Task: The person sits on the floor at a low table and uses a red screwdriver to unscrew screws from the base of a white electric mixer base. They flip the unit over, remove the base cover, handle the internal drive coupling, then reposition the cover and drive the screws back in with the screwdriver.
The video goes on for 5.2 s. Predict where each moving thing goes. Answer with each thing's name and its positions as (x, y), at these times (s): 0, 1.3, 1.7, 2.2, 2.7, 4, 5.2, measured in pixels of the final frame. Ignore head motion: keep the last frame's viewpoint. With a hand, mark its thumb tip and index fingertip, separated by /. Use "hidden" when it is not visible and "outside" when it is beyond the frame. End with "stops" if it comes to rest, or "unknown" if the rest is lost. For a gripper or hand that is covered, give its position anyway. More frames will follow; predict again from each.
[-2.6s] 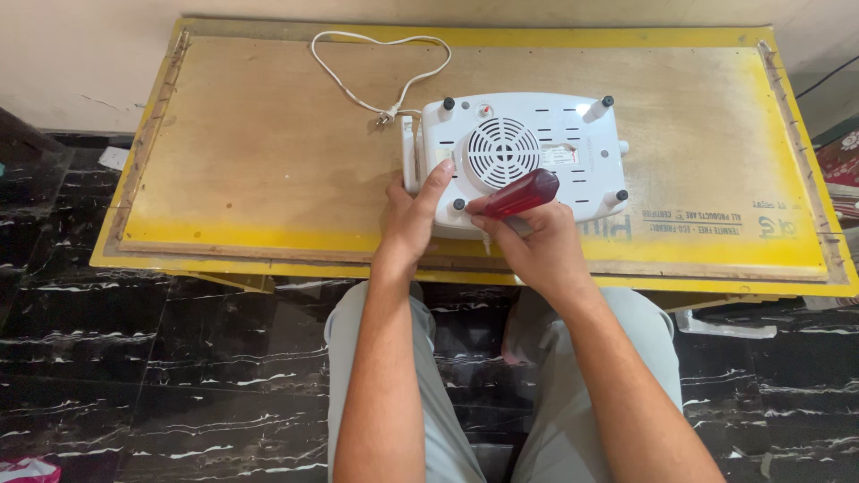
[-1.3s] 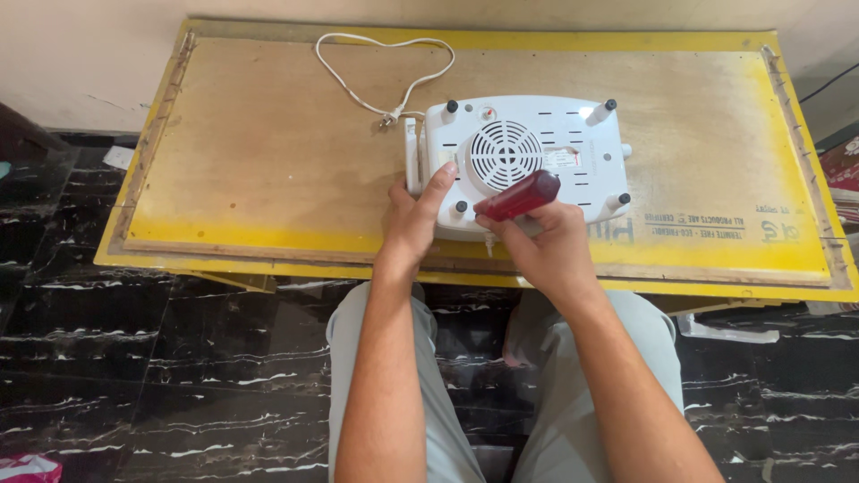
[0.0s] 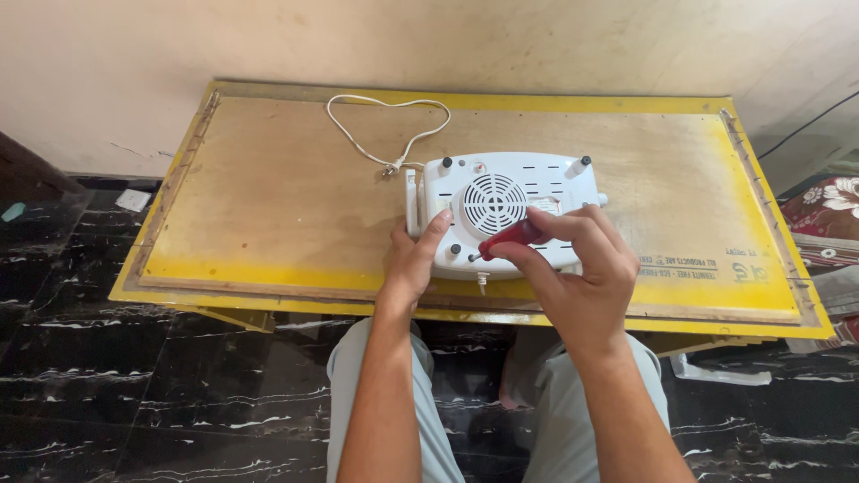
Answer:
right hand: (501, 244)/(531, 215) (538, 260)/(520, 210) (534, 241)/(519, 217) (499, 244)/(548, 222) (529, 242)/(519, 218) (495, 243)/(528, 223) (529, 250)/(518, 212)

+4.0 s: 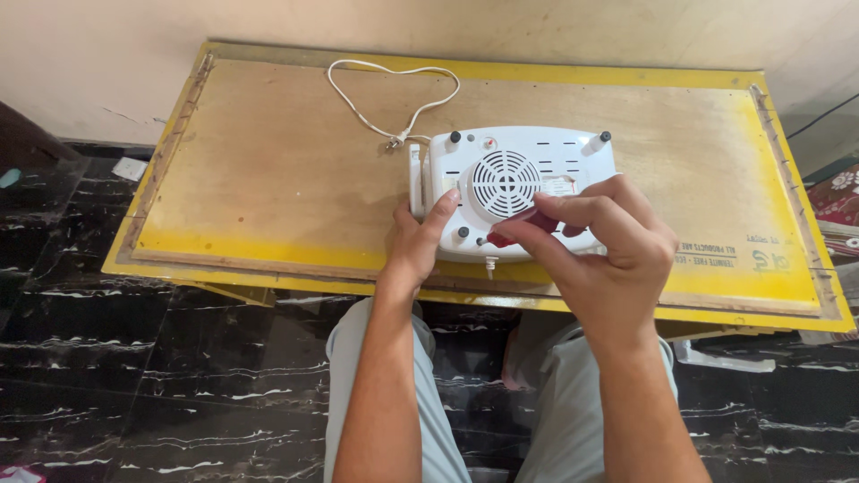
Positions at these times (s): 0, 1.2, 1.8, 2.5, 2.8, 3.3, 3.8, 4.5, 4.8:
red-handled screwdriver: (515, 224) (512, 224) (518, 224) (572, 215) (594, 186) (556, 188) (516, 176) (484, 172) (488, 166)
white electric mixer base: (521, 192) (521, 191) (520, 191) (523, 192) (521, 198) (522, 219) stops
left hand: (452, 200)/(413, 204) (453, 196)/(408, 202) (452, 197)/(407, 201) (453, 192)/(408, 196) (453, 208)/(402, 195) (458, 242)/(423, 195) (458, 244)/(421, 187) (461, 221)/(412, 171) (462, 221)/(412, 172)
right hand: (507, 225)/(544, 204) (544, 233)/(535, 192) (511, 223)/(555, 209) (631, 188)/(671, 190) (676, 162)/(704, 162) (606, 188)/(648, 178) (534, 184)/(563, 170) (494, 183)/(506, 151) (508, 175)/(513, 140)

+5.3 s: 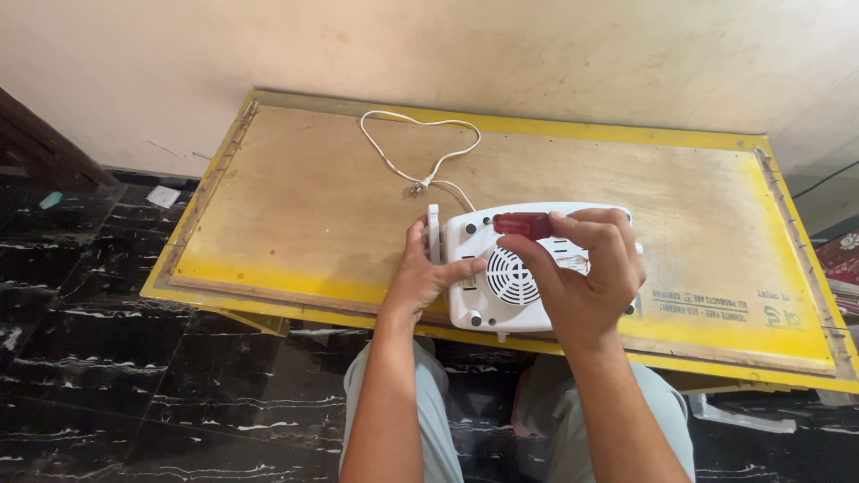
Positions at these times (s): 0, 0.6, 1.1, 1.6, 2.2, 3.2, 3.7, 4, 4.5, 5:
red-handled screwdriver: (518, 224) (513, 225) (506, 223) (506, 226) (509, 227) (511, 227) (502, 226) (510, 227) (499, 225) (510, 229)
right hand: (504, 234)/(556, 220) (516, 238)/(546, 218) (535, 236)/(518, 221) (526, 250)/(530, 216) (511, 238)/(526, 209) (503, 241)/(536, 215) (532, 235)/(517, 218) (505, 238)/(536, 215) (531, 241)/(510, 220) (500, 250)/(534, 211)

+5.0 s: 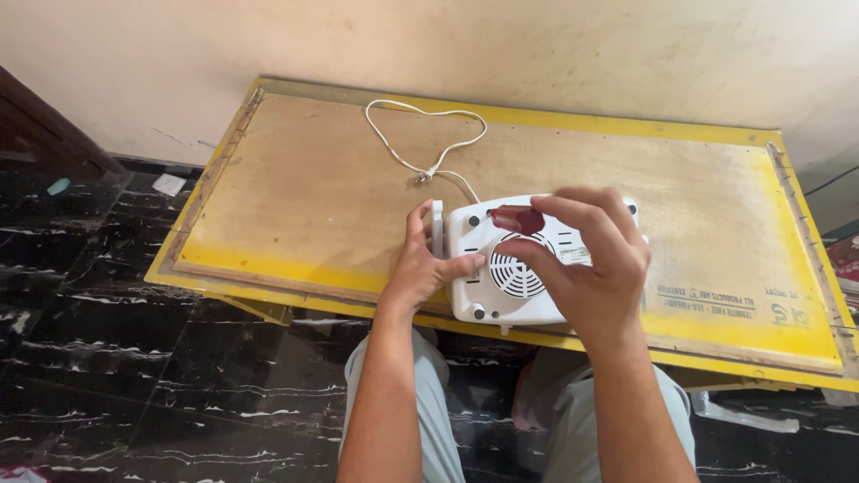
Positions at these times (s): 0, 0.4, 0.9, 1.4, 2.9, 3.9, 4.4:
right hand: (504, 240)/(539, 201) (541, 227)/(516, 208) (511, 231)/(556, 223) (541, 238)/(539, 207) (531, 231)/(514, 204) (528, 230)/(510, 205) (510, 238)/(534, 203)

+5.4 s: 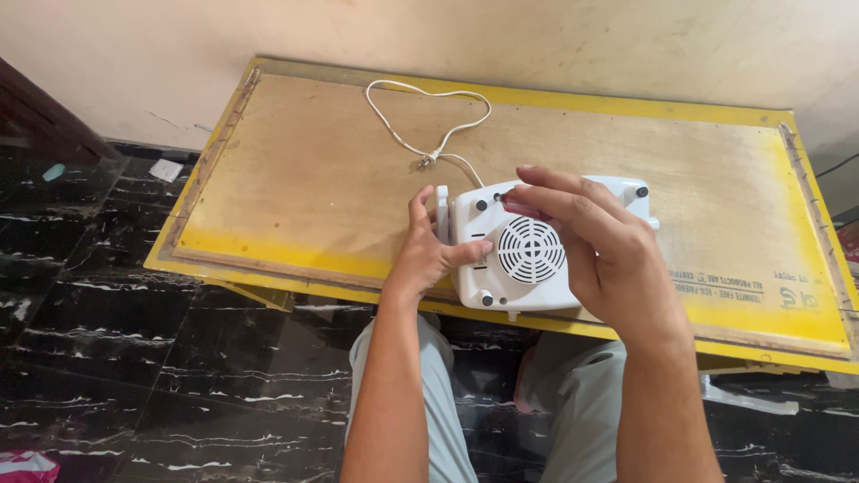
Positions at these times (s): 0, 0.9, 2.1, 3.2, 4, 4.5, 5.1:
red-handled screwdriver: (517, 203) (520, 203) (752, 212) (673, 216) (637, 239) stops
white electric mixer base: (549, 243) (547, 243) (537, 241) (496, 230) stops
left hand: (486, 250)/(429, 187) (486, 250)/(429, 186) (472, 234)/(420, 179) (434, 214)/(410, 169) stops
right hand: (563, 216)/(524, 191) (551, 207)/(530, 182) (821, 166)/(843, 163) (697, 218)/(734, 184) (651, 265)/(647, 222) (639, 260)/(659, 224) (666, 276)/(668, 240)

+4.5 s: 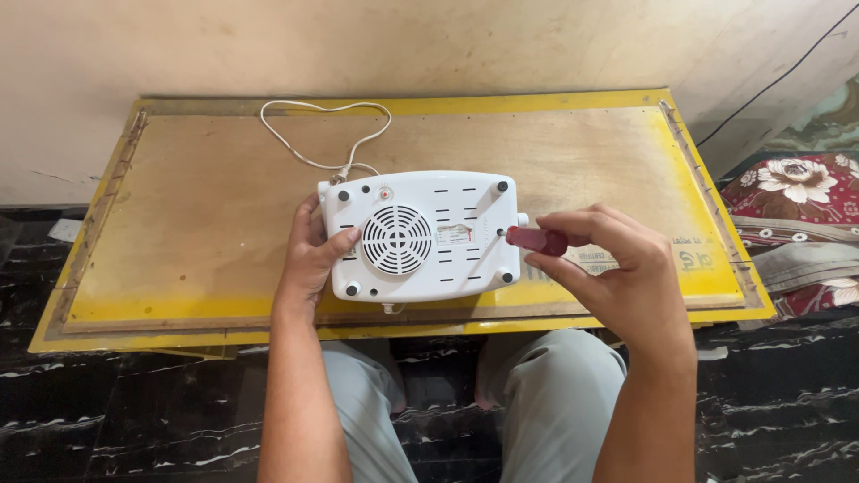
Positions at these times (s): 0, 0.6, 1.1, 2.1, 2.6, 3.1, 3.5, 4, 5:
red-handled screwdriver: (530, 239) (529, 240) (526, 240) (530, 231) (527, 237) (643, 199) (594, 206) (557, 234) (558, 229)
left hand: (355, 232)/(327, 192) (353, 233)/(325, 193) (352, 236)/(324, 194) (357, 237)/(324, 195) (355, 236)/(326, 194) (352, 230)/(326, 193) (334, 213)/(333, 200) (330, 209)/(336, 209) (331, 208)/(353, 214)
right hand: (535, 257)/(545, 220) (559, 270)/(553, 235) (557, 263)/(543, 235) (533, 236)/(573, 261) (539, 257)/(549, 225) (692, 204)/(719, 206) (601, 205)/(620, 210) (560, 268)/(584, 257) (537, 197)/(501, 225)

